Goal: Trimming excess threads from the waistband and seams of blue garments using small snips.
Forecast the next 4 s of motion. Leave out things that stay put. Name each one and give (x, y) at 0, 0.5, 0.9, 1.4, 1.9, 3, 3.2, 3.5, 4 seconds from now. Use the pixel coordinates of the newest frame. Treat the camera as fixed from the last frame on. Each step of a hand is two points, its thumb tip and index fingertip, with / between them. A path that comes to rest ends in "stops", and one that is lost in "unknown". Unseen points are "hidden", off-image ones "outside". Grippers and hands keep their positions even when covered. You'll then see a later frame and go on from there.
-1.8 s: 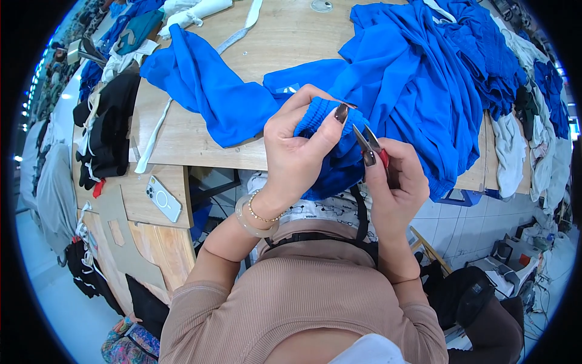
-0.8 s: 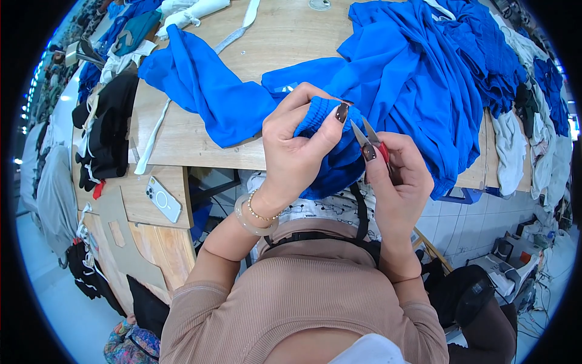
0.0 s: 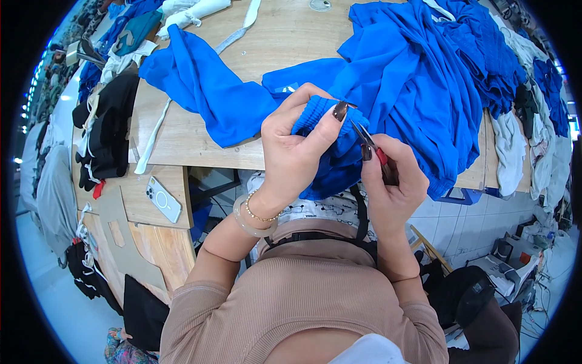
red-handled thread snips: (376, 151) (369, 153) (366, 148) (368, 142) (418, 151) (375, 146) stops
blue pants with elastic waistband: (318, 123) (321, 123) (322, 123) (323, 122) (333, 128) stops
right hand: (367, 152)/(373, 141) (385, 138)/(355, 162) (379, 130)/(358, 165) (387, 126)/(364, 164) (378, 138)/(385, 133) (372, 147)/(367, 143) (372, 148)/(368, 144) (371, 148)/(367, 143) (368, 150)/(371, 141)

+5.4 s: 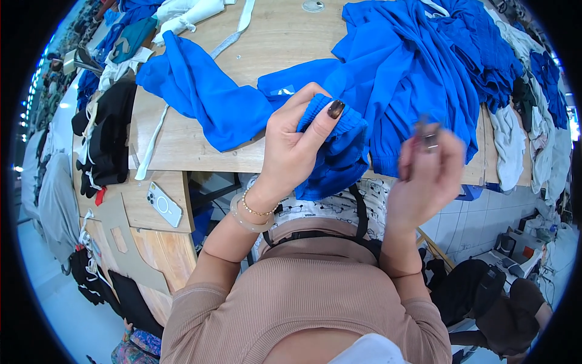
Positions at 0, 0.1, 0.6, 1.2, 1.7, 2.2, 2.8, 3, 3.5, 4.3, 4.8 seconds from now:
red-handled thread snips: (421, 138) (460, 151) (361, 152) (374, 155) (397, 155) (380, 130) (369, 150) (337, 133) (378, 127) (374, 139) (394, 143)
blue pants with elastic waistband: (332, 130) (335, 130) (327, 123) (337, 134) (336, 130) (329, 135) (306, 128) (301, 129) (313, 132) (314, 134) (320, 133)
left hand: (339, 110)/(336, 115) (339, 110)/(336, 116) (346, 114)/(339, 123) (343, 110)/(337, 122) (337, 106)/(336, 119) (314, 145)/(327, 127) (298, 109)/(277, 113) (302, 111)/(282, 112) (317, 119)/(294, 115) (315, 131)/(315, 103) (317, 134)/(321, 108)
right hand: (414, 140)/(421, 131) (417, 127)/(429, 116) (356, 145)/(357, 135) (363, 133)/(366, 116) (373, 133)/(377, 139) (362, 136)/(357, 119) (339, 141)/(343, 123) (320, 127)/(319, 107) (345, 126)/(347, 132) (336, 146)/(343, 145) (355, 152)/(364, 148)

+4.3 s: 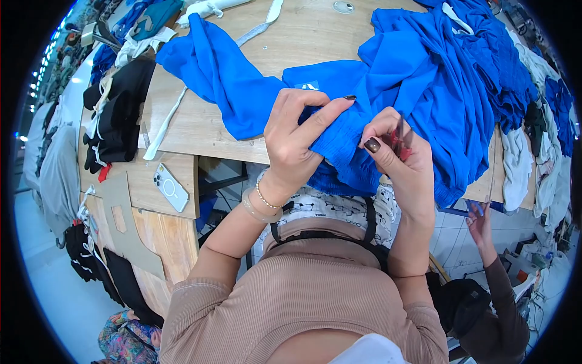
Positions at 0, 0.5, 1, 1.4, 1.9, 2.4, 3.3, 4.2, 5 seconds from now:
red-handled thread snips: (399, 143) (418, 149) (414, 101) (351, 152) (425, 117) (433, 120) (406, 148) (407, 117) (391, 157)
blue pants with elastic waistband: (341, 132) (347, 132) (351, 132) (333, 116) (356, 135) (354, 138) (346, 144) (346, 132) (341, 128)
left hand: (341, 129)/(346, 102) (343, 133)/(350, 107) (333, 122)/(346, 107) (318, 102)/(327, 80) (346, 154)/(344, 140) (345, 157)/(344, 150) (359, 131)/(360, 133) (359, 155)/(360, 140) (352, 139)/(356, 132)
right hand: (363, 146)/(369, 145) (380, 154)/(389, 151) (385, 98)/(389, 100) (336, 150)/(357, 136) (400, 112)/(393, 115) (411, 113)/(405, 111) (398, 148)/(389, 132) (394, 113)/(384, 122) (381, 161)/(379, 161)

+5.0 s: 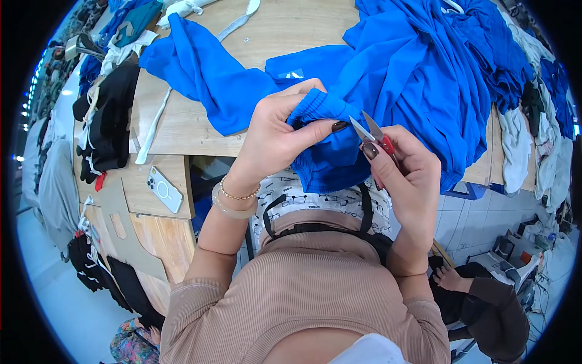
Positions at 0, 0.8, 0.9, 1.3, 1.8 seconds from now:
left hand: (336, 126)/(339, 119) (341, 127)/(339, 122) (342, 127)/(338, 122) (345, 128)/(346, 118) (349, 129)/(354, 118)
right hand: (369, 148)/(367, 148) (367, 145)/(366, 141) (367, 145)/(365, 138) (406, 123)/(367, 152) (387, 147)/(363, 160)

